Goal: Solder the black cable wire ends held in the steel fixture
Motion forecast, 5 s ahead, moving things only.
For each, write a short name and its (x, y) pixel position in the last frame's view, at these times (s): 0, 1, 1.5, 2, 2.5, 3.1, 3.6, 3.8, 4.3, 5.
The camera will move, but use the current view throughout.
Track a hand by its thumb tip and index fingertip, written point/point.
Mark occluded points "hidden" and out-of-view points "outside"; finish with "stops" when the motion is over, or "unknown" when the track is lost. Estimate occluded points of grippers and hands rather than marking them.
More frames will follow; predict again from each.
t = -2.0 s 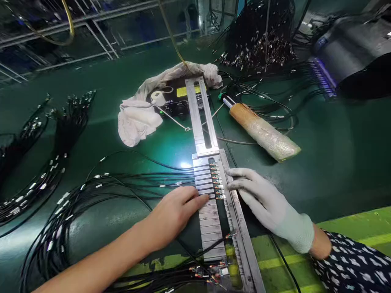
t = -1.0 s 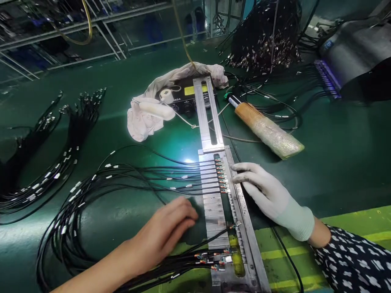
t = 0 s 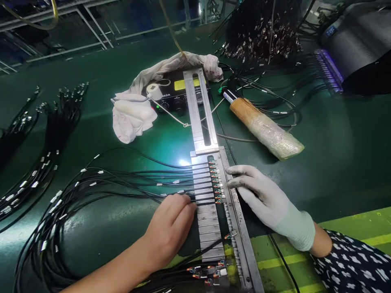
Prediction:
black cable with metal terminal: (199, 204) (200, 205) (197, 184) (195, 184) (195, 184) (195, 184) (195, 184) (195, 184) hidden hidden
black cable with metal terminal: hidden hidden hidden (149, 261) (142, 228) (191, 193) (194, 189) stops
black cable with metal terminal: (205, 250) (205, 250) (205, 250) (205, 250) (205, 250) (205, 250) (205, 250) (205, 250) (199, 227) (193, 195)
left hand: (191, 213)/(198, 210) (186, 224)/(202, 206) (186, 203)/(200, 188) (147, 272)/(146, 258) (131, 233)/(137, 236) (176, 201)/(190, 196) (177, 201)/(195, 188) (176, 198)/(195, 188) (187, 219)/(195, 207) (177, 205)/(193, 199)
right hand: (240, 187)/(230, 188) (224, 190)/(222, 174) (220, 163)/(215, 156) (218, 163)/(216, 155) (232, 175)/(229, 161) (230, 165)/(224, 157) (230, 166)/(224, 158) (230, 167)/(223, 160) (232, 169)/(225, 163) (232, 171)/(225, 166)

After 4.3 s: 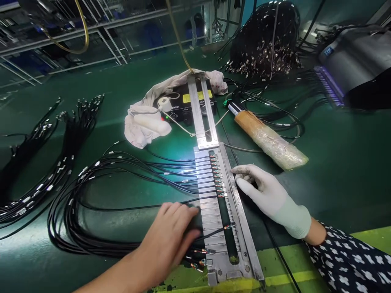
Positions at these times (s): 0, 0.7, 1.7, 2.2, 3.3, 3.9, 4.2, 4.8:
black cable with metal terminal: (205, 236) (199, 203) stops
black cable with metal terminal: hidden hidden hidden hidden (167, 245) (204, 216) (170, 226) (207, 213)
left hand: (193, 228)/(200, 215) (184, 212)/(199, 208) (184, 218)/(202, 202) (209, 209)/(222, 198) (160, 250)/(167, 248) (199, 221)/(205, 219) (189, 265)/(197, 267) (205, 218)/(211, 220)
right hand: (237, 178)/(231, 172) (238, 180)/(231, 175) (236, 180)/(230, 176) (237, 179)/(230, 176) (238, 186)/(232, 185) stops

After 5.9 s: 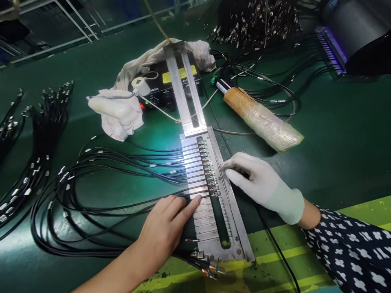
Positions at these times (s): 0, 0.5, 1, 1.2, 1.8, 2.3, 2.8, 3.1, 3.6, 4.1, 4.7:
black cable with metal terminal: hidden (160, 247) (194, 207) (193, 207) (195, 205) stops
black cable with metal terminal: hidden hidden hidden hidden hidden hidden (189, 247) (187, 238) (197, 210) stops
left hand: (185, 215)/(201, 198) (153, 247)/(155, 254) (183, 217)/(196, 214) (175, 216)/(189, 211) (188, 211)/(195, 207) (183, 217)/(200, 204) (184, 250)/(195, 240) (179, 240)/(186, 243) (191, 218)/(198, 217) (186, 222)/(202, 212) (184, 252)/(188, 258)
right hand: (228, 171)/(222, 173) (230, 176)/(225, 177) (230, 175)/(224, 176) (230, 175)/(224, 176) (230, 174)/(224, 176) (230, 174)/(223, 175) (233, 183)/(226, 184) (232, 183)/(227, 184) (232, 180)/(226, 183) (231, 178)/(225, 180) (235, 190)/(228, 191)

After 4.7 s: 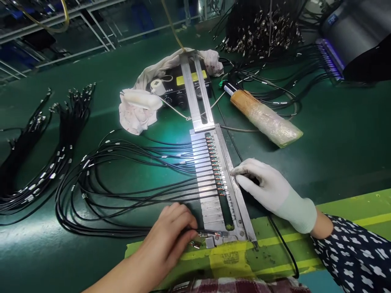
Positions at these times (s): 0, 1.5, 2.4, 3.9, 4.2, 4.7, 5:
black cable with metal terminal: (197, 230) (200, 204) (200, 204) (200, 204) (200, 204) hidden hidden
black cable with metal terminal: hidden (164, 234) (209, 207) (201, 200) stops
black cable with metal terminal: hidden hidden hidden (163, 237) (167, 236) (201, 207) (203, 206)
left hand: (192, 230)/(195, 235) (159, 241)/(165, 235) (206, 214)/(213, 213) (168, 245)/(173, 239) (161, 246)/(168, 241) (185, 219)/(200, 209) (185, 221)/(204, 207)
right hand: (239, 178)/(233, 179) (237, 176)/(233, 177) (238, 175)/(233, 176) (222, 167)/(218, 159) (233, 170)/(230, 158) (235, 168)/(229, 160) (234, 168)/(228, 161)

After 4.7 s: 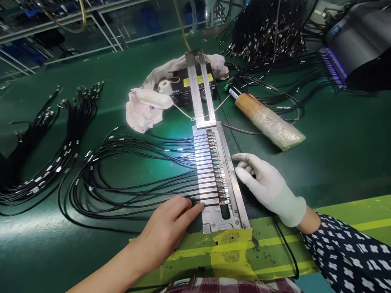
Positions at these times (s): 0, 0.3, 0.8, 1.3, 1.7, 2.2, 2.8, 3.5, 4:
black cable with metal terminal: hidden hidden hidden hidden (151, 220) (205, 212) (205, 210) (204, 213) hidden
left hand: (188, 216)/(203, 206) (189, 217)/(207, 205) (183, 215)/(205, 204) (179, 216)/(197, 207) (138, 228)/(142, 231) (190, 219)/(209, 210) (194, 220)/(209, 212) (208, 229)/(208, 223) (189, 176)/(195, 158)
right hand: (238, 168)/(233, 160) (238, 168)/(232, 162) (237, 166)/(231, 162) (239, 172)/(233, 165) (239, 173)/(234, 167) (242, 173)/(234, 169) (241, 173)/(233, 169) (220, 160)/(218, 147) (218, 148)/(214, 141)

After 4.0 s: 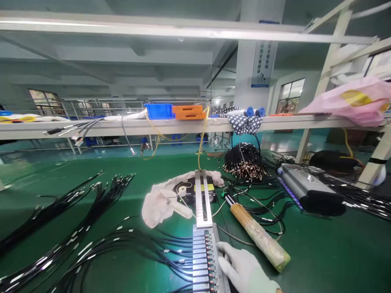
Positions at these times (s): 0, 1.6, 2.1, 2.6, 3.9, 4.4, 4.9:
tape-wrapped brown syringe sleeve: (259, 236) hidden (278, 275) (229, 200) (226, 200) stops
dispensing syringe with green clip: (229, 200) hidden (360, 244) (322, 241) (257, 250) (259, 250) (256, 249)

